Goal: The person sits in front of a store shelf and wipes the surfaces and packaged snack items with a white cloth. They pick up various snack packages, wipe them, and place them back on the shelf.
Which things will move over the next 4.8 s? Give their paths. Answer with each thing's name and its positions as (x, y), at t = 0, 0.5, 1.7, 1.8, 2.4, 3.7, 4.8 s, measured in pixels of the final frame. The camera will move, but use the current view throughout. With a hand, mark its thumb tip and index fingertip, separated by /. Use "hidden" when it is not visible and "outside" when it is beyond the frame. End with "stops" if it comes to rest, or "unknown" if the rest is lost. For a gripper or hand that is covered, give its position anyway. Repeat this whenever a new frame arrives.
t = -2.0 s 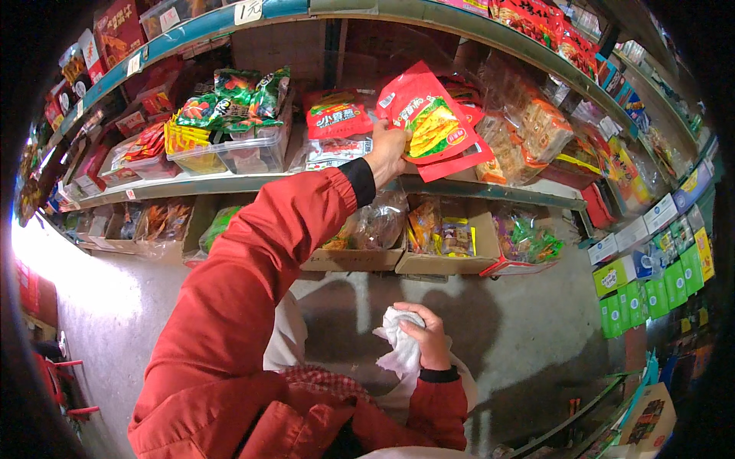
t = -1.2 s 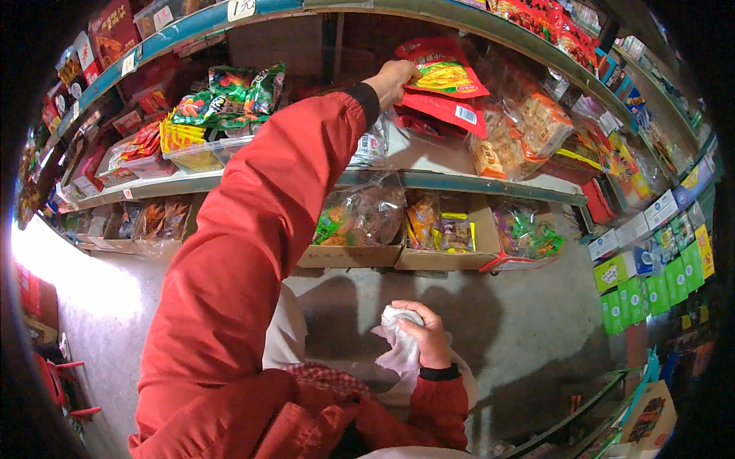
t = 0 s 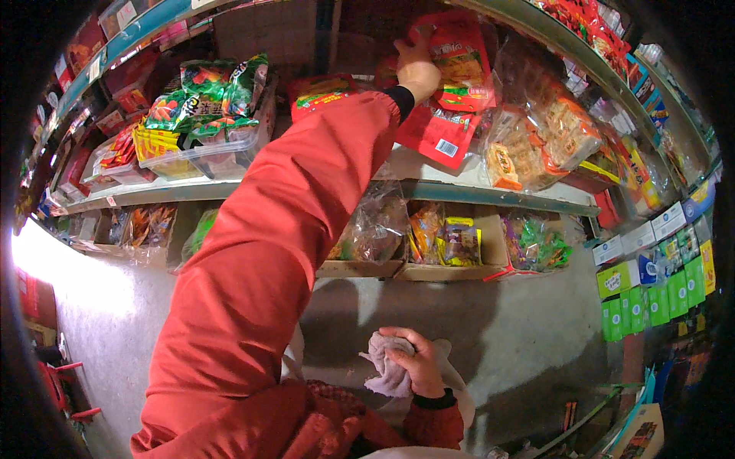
white cloth: (387, 363) (464, 301) (439, 197) (438, 198) (451, 194) (433, 320) (411, 328)
red snack bag with yellow picture: (457, 62) (463, 71) (459, 43) (458, 42) (433, 53) (418, 59) (418, 59)
red snack bag with barcode: (439, 133) (439, 133) (445, 103) (444, 103) (451, 108) (444, 123) (444, 123)
left hand: (431, 72)/(425, 27) (440, 64)/(420, 28) (451, 34)/(445, 20) (450, 35)/(443, 19) (446, 85)/(449, 51) (308, 223)/(315, 205) (265, 255)/(273, 254)
right hand: (389, 351)/(385, 332) (466, 282)/(469, 247) (434, 145)/(459, 101) (432, 145)/(459, 101) (443, 142)/(463, 105) (451, 287)/(469, 261) (433, 299)/(435, 292)

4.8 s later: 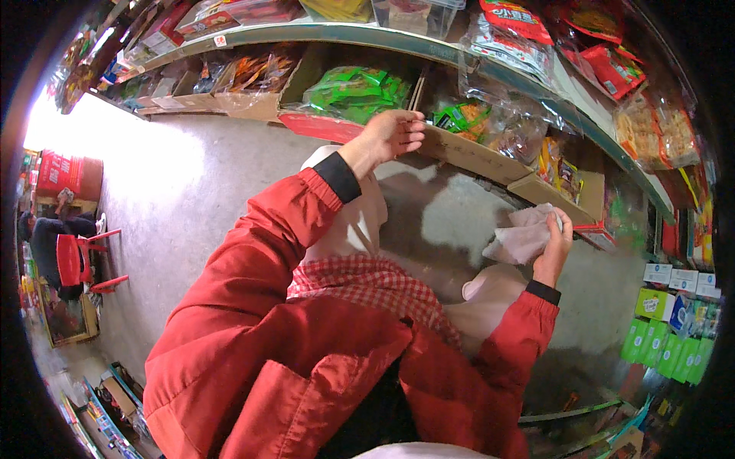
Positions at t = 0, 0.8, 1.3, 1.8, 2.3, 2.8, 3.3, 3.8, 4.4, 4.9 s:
white cloth: (525, 234) (510, 226) (502, 218) (501, 222) (501, 220) (515, 217) (512, 214) stops
purple and brown snack packet: (567, 180) (567, 180) (567, 180) (567, 180) (567, 180) (567, 180) (567, 180) (567, 180) (577, 175) (601, 198)
left hand: (414, 115)/(421, 118) (489, 205)/(487, 194) (492, 213)/(503, 188) (499, 226)/(506, 198) (499, 216)/(507, 204) (515, 215)/(517, 199) (508, 210)/(512, 196) (510, 216)/(506, 203) (507, 219)/(512, 208) (511, 208)/(514, 193)
right hand: (554, 214)/(556, 209) (531, 210)/(533, 206) (514, 221)/(525, 196) (514, 221)/(525, 210) (518, 224)/(524, 207) (609, 171)/(612, 163) (600, 186)/(601, 191) (555, 179)/(575, 175) (569, 178)/(584, 175) (604, 226)/(607, 206)

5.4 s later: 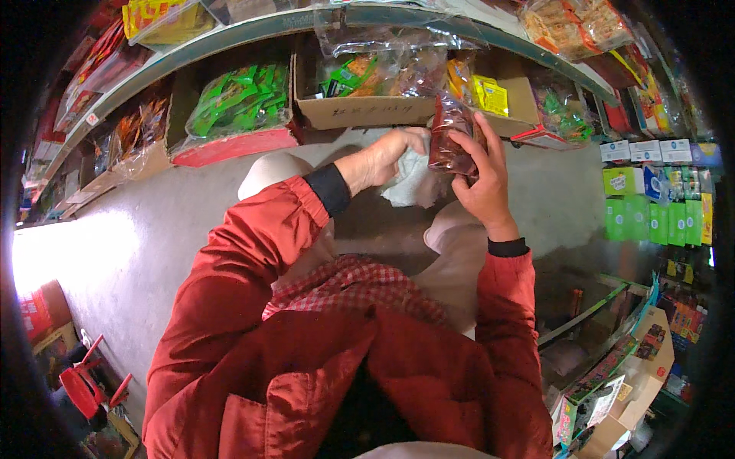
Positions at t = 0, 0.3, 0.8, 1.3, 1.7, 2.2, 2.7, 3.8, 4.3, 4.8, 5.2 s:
white cloth: (408, 174) (404, 184) (398, 183) (412, 182) (488, 166) (429, 130) (444, 120) (480, 165) (538, 189) (541, 196) (541, 197)
purple and brown snack packet: (452, 135) (443, 154) (440, 156) (449, 144) (425, 123) (402, 123) (410, 134) (444, 108) (505, 79) (498, 95) (490, 100)
left hand: (428, 148)/(441, 143) (430, 125)/(439, 138) (437, 139)/(440, 140) (432, 131)/(442, 133) (418, 114)/(427, 112) (409, 112)/(416, 103) (421, 135)/(422, 116) (436, 102)/(434, 91) (509, 79)/(498, 67) (499, 91)/(493, 87) (488, 96)/(477, 100)
right hand: (466, 169)/(456, 134) (456, 176)/(449, 135) (461, 184)/(477, 131) (427, 191)/(435, 160) (497, 165)/(498, 158) (431, 155)/(442, 136) (449, 134)/(465, 103) (488, 181)/(491, 160) (539, 201)/(557, 183) (542, 214)/(555, 191) (542, 217)/(554, 192)

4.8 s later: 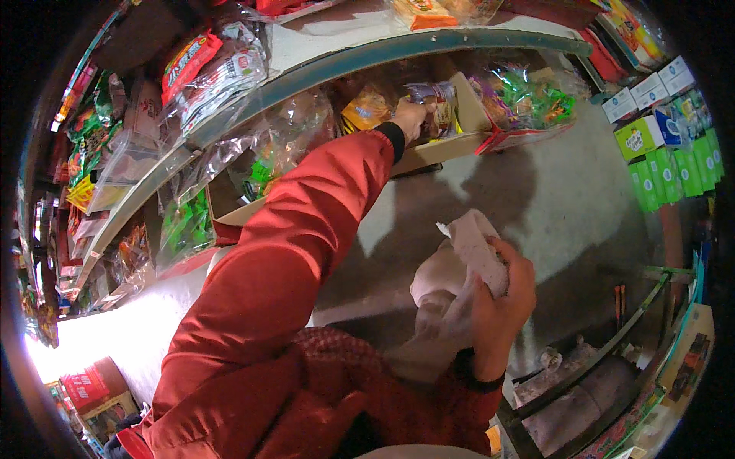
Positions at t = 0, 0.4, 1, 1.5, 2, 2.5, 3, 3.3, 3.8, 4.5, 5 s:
white cloth: (477, 255) (477, 257) (462, 230) (428, 212) (420, 215) (412, 221) (402, 221) (402, 224) (392, 231) (381, 234) (382, 234)
red snack bag with white lettering: (189, 64) (189, 64) (189, 64) (189, 64) (223, 43) (215, 39) outside outside outside outside outside
left hand: (436, 104)/(428, 102) (435, 112)/(427, 121) (443, 194)/(452, 175) (179, 66)/(172, 61) (212, 73)/(206, 69) (208, 53)/(200, 48) outside outside outside outside outside
right hand: (484, 280)/(497, 242) (484, 283)/(496, 244) (470, 244)/(482, 214) (435, 225)/(444, 195) (426, 228)/(432, 198) (418, 230)/(422, 199) (412, 230)/(414, 203) (408, 233)/(408, 204) (406, 239)/(403, 210) (397, 243)/(394, 215) (397, 246)/(391, 215)

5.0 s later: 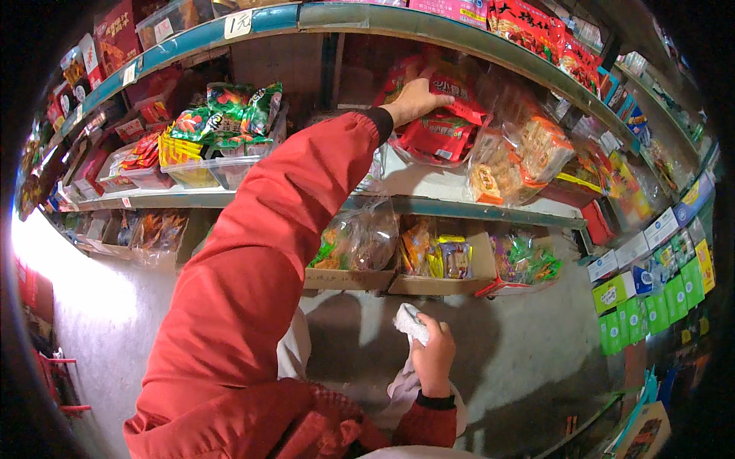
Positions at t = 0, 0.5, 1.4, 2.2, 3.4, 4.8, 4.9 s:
white cloth: (410, 327) (410, 329) (410, 317) (419, 311) (402, 298) (310, 305) (310, 305)
left hand: (451, 101)/(432, 61) (458, 90)/(448, 78) (447, 110)/(443, 77) (429, 90)/(418, 65) (205, 162)/(206, 160) (157, 143)/(144, 143) (154, 142)/(144, 143)
right hand: (416, 338)/(422, 316) (416, 338)/(421, 317) (418, 329)/(425, 308) (424, 324)/(435, 304) (438, 299)/(444, 279) (317, 305)/(331, 284) (316, 304)/(329, 284)

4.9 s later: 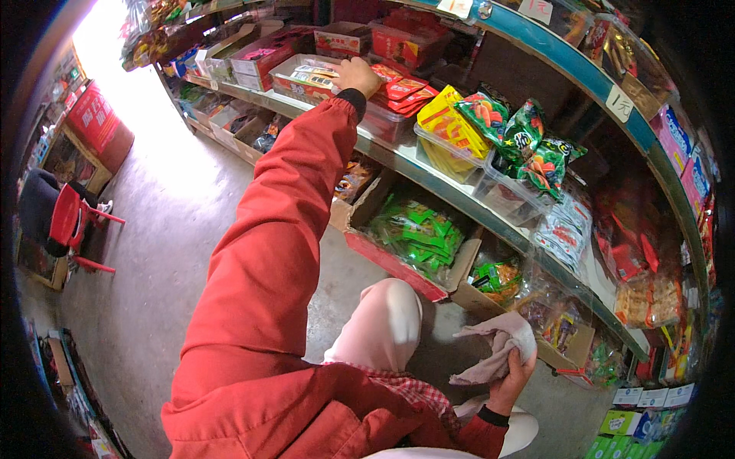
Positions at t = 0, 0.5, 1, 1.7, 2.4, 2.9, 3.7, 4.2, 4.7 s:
white cloth: (503, 344) (508, 315) (483, 271) (500, 290) (469, 317) (469, 348) (470, 335) (471, 350) (474, 349)
small red-orange snack packet: (384, 75) (391, 138) (457, 308) (475, 319) (479, 289) (409, 137) (366, 73) (373, 74) (375, 75)
left hand: (379, 77)/(360, 69) (363, 117)/(364, 128) (454, 267)/(462, 264) (463, 286)/(466, 289) (445, 275)/(446, 282) (378, 125)/(388, 124) (340, 63)/(345, 66) (359, 64)/(353, 70) (360, 77)/(353, 70)
right hand: (515, 349)/(524, 335) (518, 321)/(532, 304) (479, 282)/(481, 265) (499, 303)/(503, 285) (462, 339)/(455, 325) (479, 350)/(479, 335) (475, 341)/(478, 327) (478, 352)/(481, 338) (482, 354)/(484, 340)

